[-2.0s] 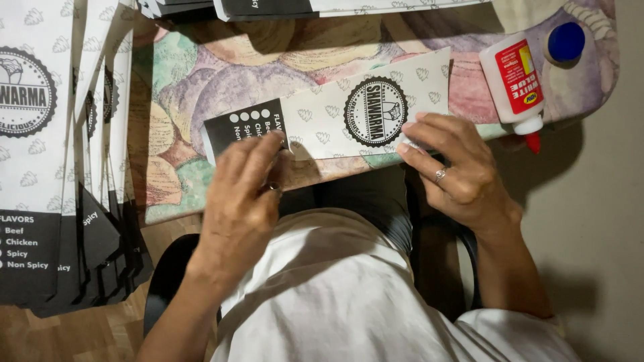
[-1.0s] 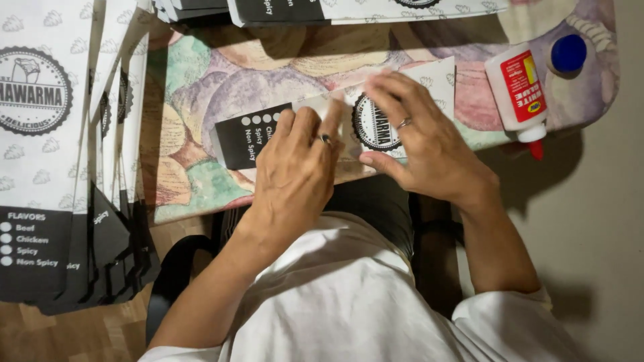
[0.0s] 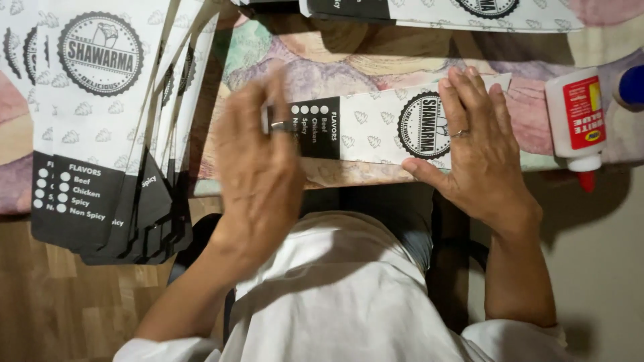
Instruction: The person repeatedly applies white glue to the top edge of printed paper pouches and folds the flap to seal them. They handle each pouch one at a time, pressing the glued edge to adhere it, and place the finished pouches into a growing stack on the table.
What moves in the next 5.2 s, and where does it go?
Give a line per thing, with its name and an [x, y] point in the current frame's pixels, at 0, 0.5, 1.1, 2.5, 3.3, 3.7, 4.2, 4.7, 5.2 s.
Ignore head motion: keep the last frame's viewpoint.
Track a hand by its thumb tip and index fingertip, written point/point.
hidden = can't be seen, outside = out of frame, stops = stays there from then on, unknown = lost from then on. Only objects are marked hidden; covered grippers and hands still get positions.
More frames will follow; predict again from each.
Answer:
white glue bottle with red label: [578, 122] [578, 122] [578, 122] [571, 171] [468, 166] [364, 157] [511, 155] [426, 194] [543, 196]
printed shawarma paper pouch: [385, 126] [384, 122] [395, 122] [403, 127] [396, 114] [395, 106] [388, 117] [394, 117] [364, 123]
left hand: [260, 143]/[276, 68] [347, 145]/[348, 93] [354, 152]/[377, 121] [354, 112]/[348, 121] [353, 93]/[324, 109] [350, 88]/[317, 105] [357, 108]/[331, 112] [349, 183]/[375, 150] [308, 192]/[330, 158]
right hand: [403, 162]/[444, 81] [434, 143]/[519, 71] [529, 184]/[531, 186] [548, 180]/[609, 171] [449, 172]/[510, 152] [342, 175]/[383, 157] [510, 163]/[563, 142] [412, 209]/[422, 142] [539, 206]/[547, 156]

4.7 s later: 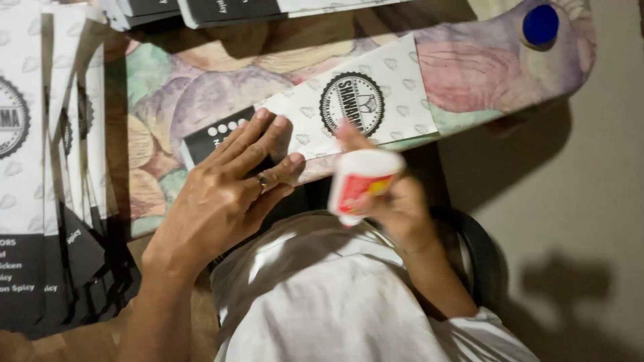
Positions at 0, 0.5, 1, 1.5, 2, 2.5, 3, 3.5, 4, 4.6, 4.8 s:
white glue bottle with red label: [362, 183] [471, 158] [438, 157] [479, 82] [487, 81] stops
printed shawarma paper pouch: [312, 116] [284, 128] [299, 124] [313, 156] outside outside hidden hidden hidden hidden hidden
printed shawarma paper pouch: [18, 176] [18, 176] [18, 176] [18, 176] outside [160, 133] [299, 118] stops
left hand: [289, 190]/[302, 152] [253, 208]/[257, 171] [224, 213]/[201, 194] [286, 190]/[302, 154] outside [154, 130]/[134, 124] [237, 173]/[250, 153] [231, 172]/[251, 155] [234, 167]/[250, 158] [254, 167]/[257, 164] [263, 188]/[268, 169]
right hand: [352, 201]/[350, 132] [469, 168]/[469, 118] [434, 162]/[425, 121] [482, 79]/[506, 38] [361, 15]/outside [382, 14]/outside [340, 147]/[339, 142] [392, 143]/[385, 141] [393, 139]/[386, 142] [412, 137]/[370, 145] [394, 149]/[371, 142]

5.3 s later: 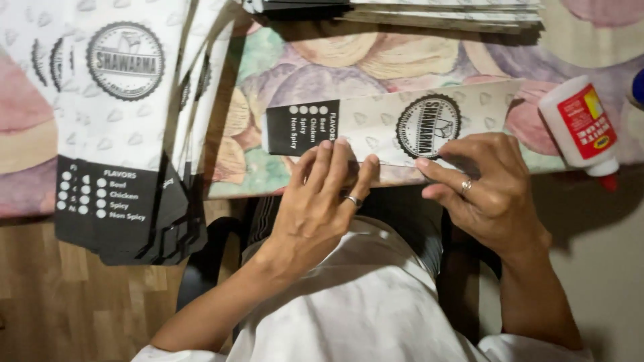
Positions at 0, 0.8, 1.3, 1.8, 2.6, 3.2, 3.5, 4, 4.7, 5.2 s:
printed shawarma paper pouch: [387, 126] [383, 127] [382, 125] [389, 122] [385, 124] [383, 124] [383, 123] [380, 126] [395, 126] [407, 126]
left hand: [352, 183]/[371, 157] [296, 157]/[303, 148] [292, 156]/[304, 151] [389, 135]/[384, 141] [273, 150]/[293, 134] [306, 165]/[296, 157] [384, 141]/[395, 90] [305, 154]/[292, 108] [335, 185]/[282, 116] [367, 167]/[381, 136]
right hand: [423, 191]/[418, 163] [399, 160]/[416, 159] [399, 162]/[418, 130] [409, 156]/[412, 100] [402, 164]/[417, 100] [406, 165]/[417, 102] [413, 164]/[417, 102] [442, 156]/[459, 82] [425, 213]/[473, 154] [568, 144]/[629, 104]

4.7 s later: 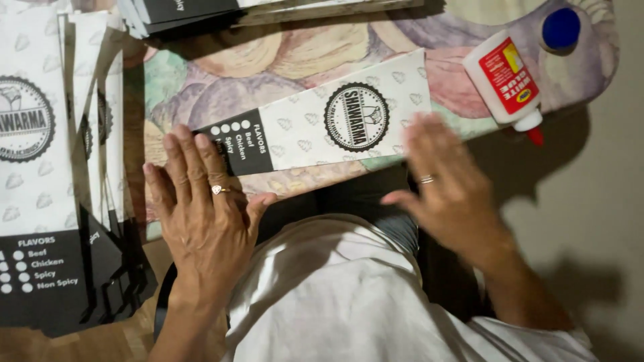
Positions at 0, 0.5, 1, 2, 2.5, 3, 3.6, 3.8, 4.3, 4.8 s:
white glue bottle with red label: [503, 80] [504, 78] [581, 82] [520, 99] [382, 132] [270, 164] [379, 182] [453, 154] [457, 150] [514, 61]
printed shawarma paper pouch: [314, 126] [314, 120] [315, 108] [321, 106] [332, 95] [336, 86] [320, 105] [317, 105] [320, 105] [322, 145]
left hand: [277, 195]/[203, 138] [305, 170]/[310, 136] [313, 141]/[314, 139] [288, 96]/[249, 127] [291, 93]/[268, 110] [285, 92]/[238, 112] [291, 178]/[305, 145] [276, 194]/[286, 151] [283, 187]/[257, 173] [254, 192]/[249, 191]
right hand: [377, 201]/[407, 134] [498, 102]/[544, 53] [584, 93]/[631, 51] [507, 105]/[564, 95] [376, 144]/[425, 124] [270, 181]/[306, 147] [388, 190]/[371, 127] [459, 153]/[455, 107] [465, 147]/[457, 102] [500, 61]/[538, 12]

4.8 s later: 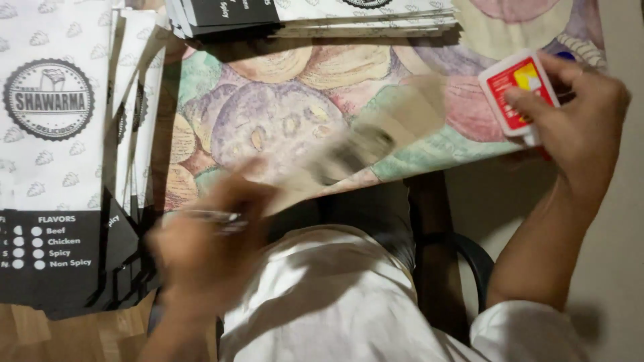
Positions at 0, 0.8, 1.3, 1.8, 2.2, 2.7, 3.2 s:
white glue bottle with red label: [520, 96] [520, 92] [520, 92] [519, 93] [543, 124] [541, 134] [423, 146]
printed shawarma paper pouch: [337, 156] [316, 17] stops
printed shawarma paper pouch: [50, 156] [334, 106] [335, 122] [332, 121] [339, 124] [342, 120] [348, 110]
left hand: [274, 192]/[268, 191] [257, 150]/[268, 151] [287, 156]/[301, 140] [280, 165]/[298, 146] [281, 118]/[275, 128] [277, 104]/[256, 131] [273, 104]/[258, 119]
right hand: [507, 95]/[543, 56] [404, 121]/[382, 122] [430, 143]/[422, 140] [512, 115]/[551, 75] [535, 140]/[603, 106] [532, 143]/[580, 140] [418, 156]/[461, 143]

